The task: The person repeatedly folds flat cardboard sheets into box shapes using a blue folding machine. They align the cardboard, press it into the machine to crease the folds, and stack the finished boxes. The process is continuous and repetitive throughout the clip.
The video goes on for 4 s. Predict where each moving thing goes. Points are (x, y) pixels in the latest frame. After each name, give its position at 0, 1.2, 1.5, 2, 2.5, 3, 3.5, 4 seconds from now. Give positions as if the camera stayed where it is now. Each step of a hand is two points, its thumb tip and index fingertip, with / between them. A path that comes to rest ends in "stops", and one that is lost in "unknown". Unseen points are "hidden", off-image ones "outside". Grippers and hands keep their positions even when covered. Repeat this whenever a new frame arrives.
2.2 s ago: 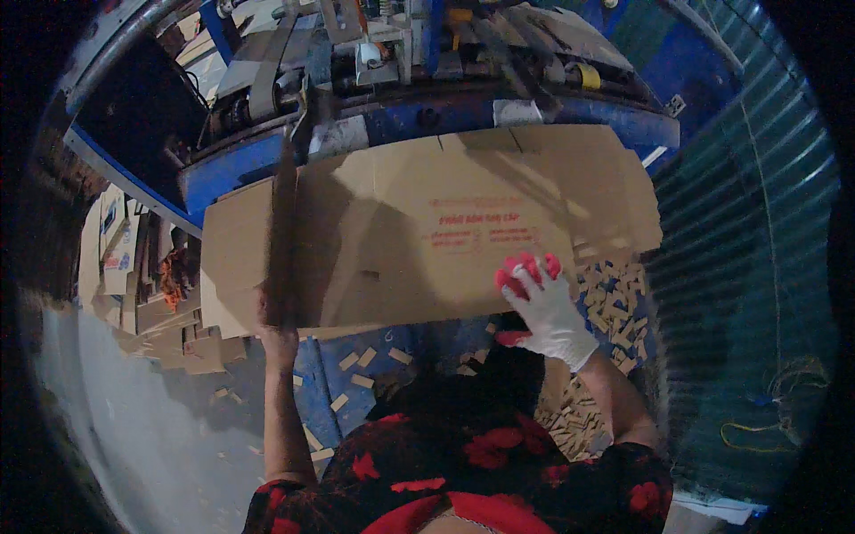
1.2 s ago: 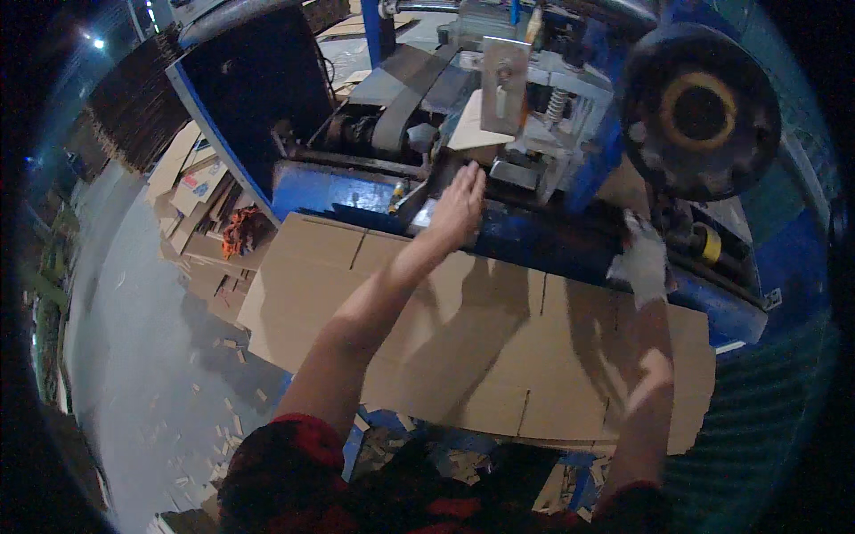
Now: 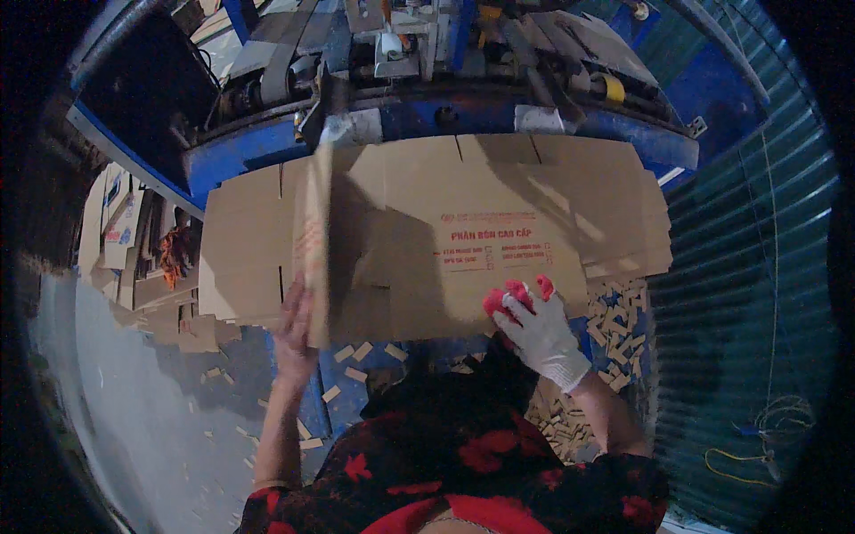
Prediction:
cardboard box blank with red print: (441, 254) (353, 43) hidden hidden hidden hidden hidden hidden
cardboard box blank with red print: (247, 247) (247, 247) (247, 247) (446, 245) (461, 238) (453, 237) (457, 260) (442, 222)
left hand: (313, 335)/(308, 289) (373, 116)/(373, 94) (249, 283)/(220, 271) (234, 311)/(204, 310) (238, 302)/(221, 299) (232, 292)/(221, 276) (198, 301)/(199, 287) (320, 285)/(328, 245)
right hand: (519, 336)/(505, 311) (522, 98)/(507, 74) (579, 242)/(588, 213) (630, 298)/(655, 285) (626, 268)/(638, 267) (618, 275)/(634, 269) (644, 293)/(656, 286) (543, 277)/(529, 257)

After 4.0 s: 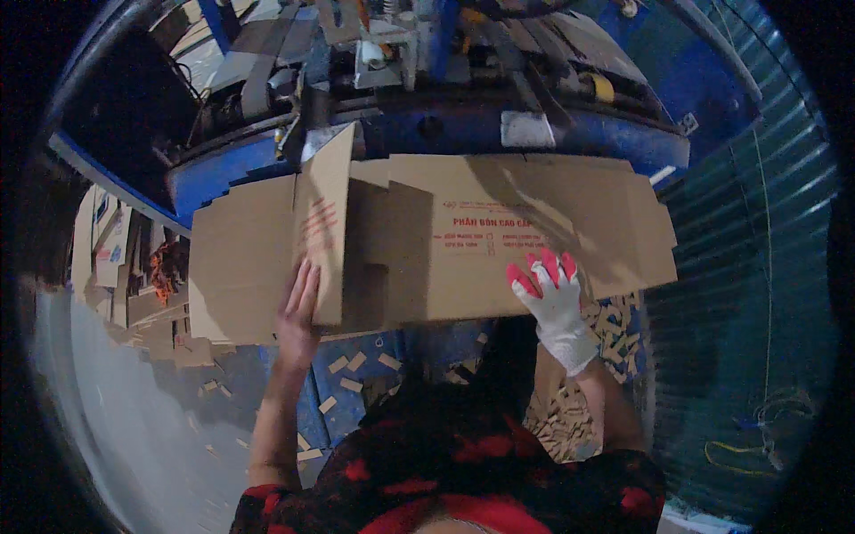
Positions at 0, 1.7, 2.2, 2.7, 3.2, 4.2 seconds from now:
cardboard box blank with red print: (240, 260) (439, 277) (434, 259) (430, 161) (344, 67) hidden
cardboard box blank with red print: hidden hidden (423, 244) (423, 244) (423, 244) (436, 265)
left hand: (308, 306)/(314, 266) (235, 331)/(205, 322) (326, 323)/(328, 285) (328, 218)/(334, 180) (342, 115)/(344, 90) (219, 330)/(190, 320)
right hand: (533, 288)/(517, 270) (646, 305)/(651, 297) (535, 325)/(516, 300) (513, 217)/(494, 199) (503, 101)/(481, 80) (634, 301)/(662, 292)

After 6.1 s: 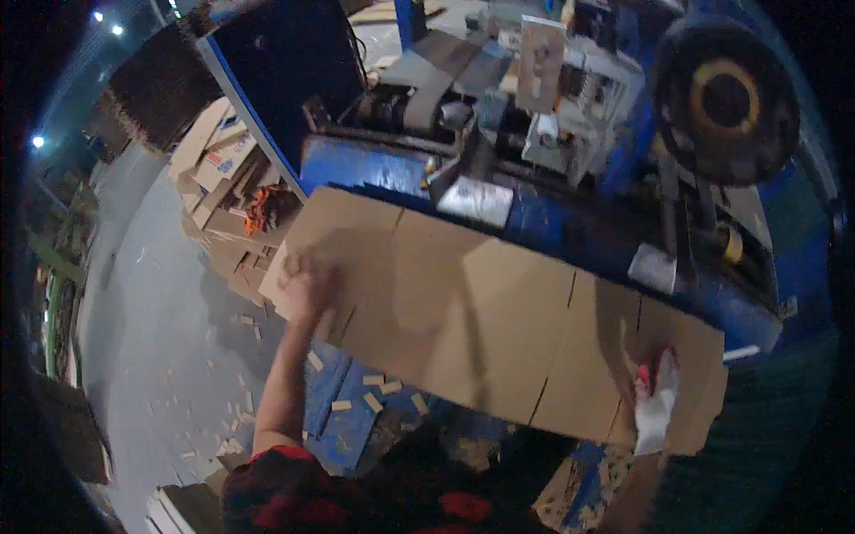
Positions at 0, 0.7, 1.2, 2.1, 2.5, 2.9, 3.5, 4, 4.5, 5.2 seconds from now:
cardboard box blank with red print: (494, 327) (520, 358) (497, 348) (570, 222) (507, 101) hidden hidden hidden hidden hidden
cardboard box blank with red print: hidden hidden (505, 329) (505, 329) (505, 329) (494, 343) (513, 347) (534, 317) (571, 260) (511, 82)
left hand: (350, 272)/(339, 252) (288, 309)/(268, 283) (347, 329)/(359, 297) (466, 219)/(488, 194) (465, 216)/(468, 190) (307, 309)/(286, 289) (325, 316)/(323, 294) (387, 313)/(423, 284) (447, 262)/(468, 239) (372, 262)/(369, 237)
right hand: (643, 361)/(662, 334) (668, 462)/(685, 465) (543, 447)/(536, 417) (623, 296)/(611, 266) (651, 266)/(661, 236) (622, 441)/(657, 426) (581, 461)/(611, 444) (570, 413)/(564, 385) (597, 340)/(589, 315) (663, 342)/(685, 314)

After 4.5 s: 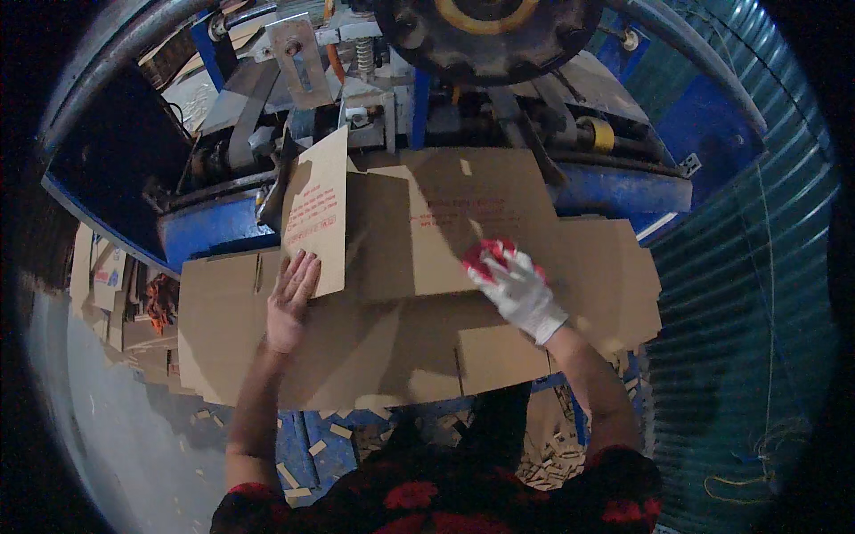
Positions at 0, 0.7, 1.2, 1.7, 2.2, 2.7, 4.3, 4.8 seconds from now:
cardboard box blank with red print: (421, 227) (306, 86) hidden hidden hidden hidden hidden hidden
cardboard box blank with red print: (414, 340) (414, 340) (409, 312) (420, 306) (412, 330) (416, 306) hidden hidden
cardboard box blank with red print: hidden hidden hidden hidden hidden (217, 340) (376, 355) (417, 347)
left hand: (310, 284)/(316, 255) (255, 315)/(241, 294) (231, 379)/(210, 378) (203, 375)/(192, 360) (208, 387)/(201, 363) (300, 377)/(293, 342) (252, 398)/(227, 390) (201, 382)/(180, 378)
right hand: (490, 287)/(468, 268) (562, 257)/(571, 221) (625, 348)/(630, 342) (615, 341)/(641, 333) (622, 354)/(644, 332) (503, 391)/(484, 375) (639, 363)/(636, 355) (616, 356)/(630, 352)

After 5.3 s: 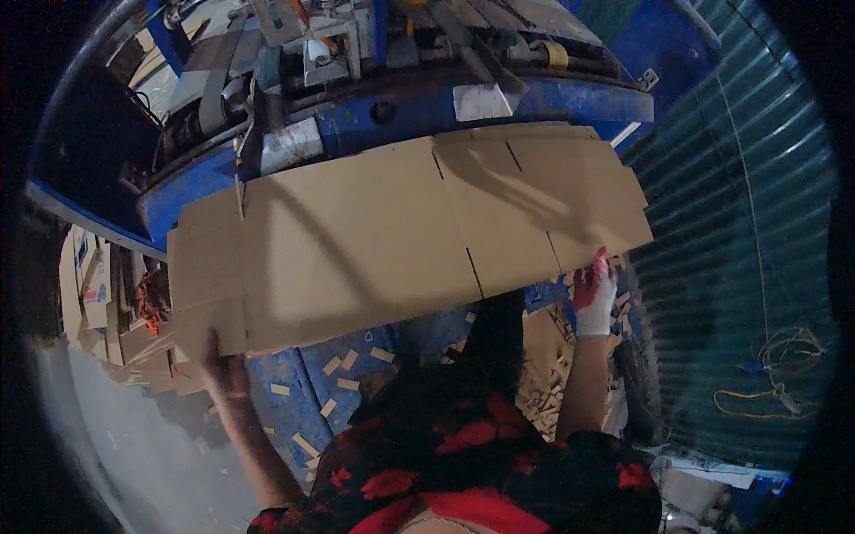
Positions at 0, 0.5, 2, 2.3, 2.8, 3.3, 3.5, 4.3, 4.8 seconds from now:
cardboard box blank with red print: (407, 234) (404, 244) (396, 144) (380, 110) (270, 44) hidden hidden hidden hidden
cardboard box blank with red print: hidden hidden (400, 193) (400, 193) (400, 193) (361, 263) (402, 246) (384, 179) (363, 82)
left hand: (207, 333)/(203, 318) (251, 361)/(235, 343) (278, 237)/(281, 194) (291, 186)/(296, 152) (277, 206)/(265, 182) (255, 338)/(225, 329) (265, 331)/(231, 323) (300, 271)/(289, 230) (293, 149)/(288, 116)
right hand: (593, 258)/(598, 252) (575, 277)/(587, 253) (489, 199)/(470, 180) (478, 155)/(456, 139) (503, 101)/(497, 74) (635, 267)/(664, 282) (623, 273)/(639, 257) (519, 234)/(501, 216) (471, 124)/(450, 106)

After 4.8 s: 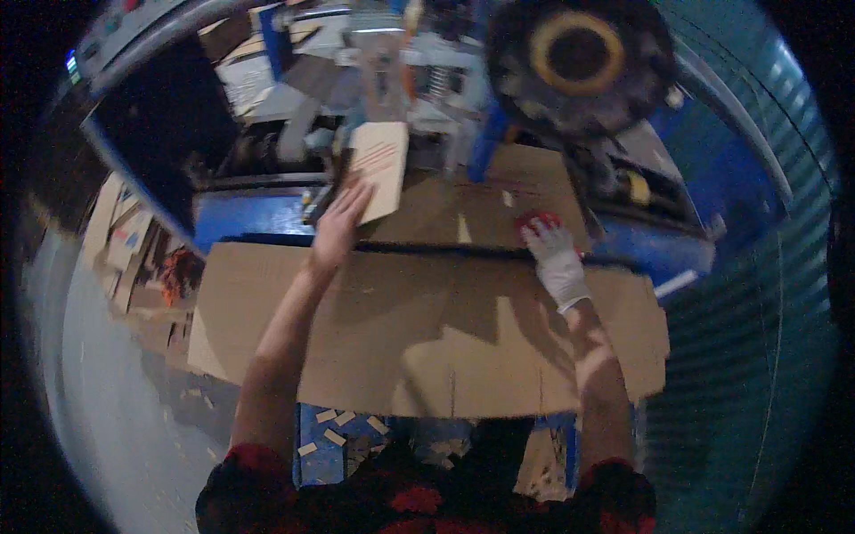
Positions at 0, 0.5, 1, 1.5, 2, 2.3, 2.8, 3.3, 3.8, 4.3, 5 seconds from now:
cardboard box blank with red print: (434, 334) (434, 334) (457, 338) (469, 339) (473, 343) (469, 344) (456, 349) (447, 360) (404, 352) (419, 352) (413, 352)
left hand: (363, 222)/(368, 188) (273, 317)/(256, 298) (220, 344)/(208, 331) (210, 339)/(202, 325) (211, 347)/(198, 331) (209, 351)/(194, 334) (210, 357)/(179, 333) (218, 361)/(211, 341) (272, 397)/(262, 367) (327, 402)/(340, 373) (330, 404)/(336, 374)
right hand: (541, 253)/(527, 230) (602, 336)/(635, 310) (644, 376)/(668, 378) (652, 380)/(652, 379) (656, 318)/(673, 310) (654, 315)/(662, 312) (657, 384)/(661, 379) (705, 402)/(725, 387) (502, 438)/(484, 405) (497, 424)/(483, 406) (556, 370)/(571, 346)

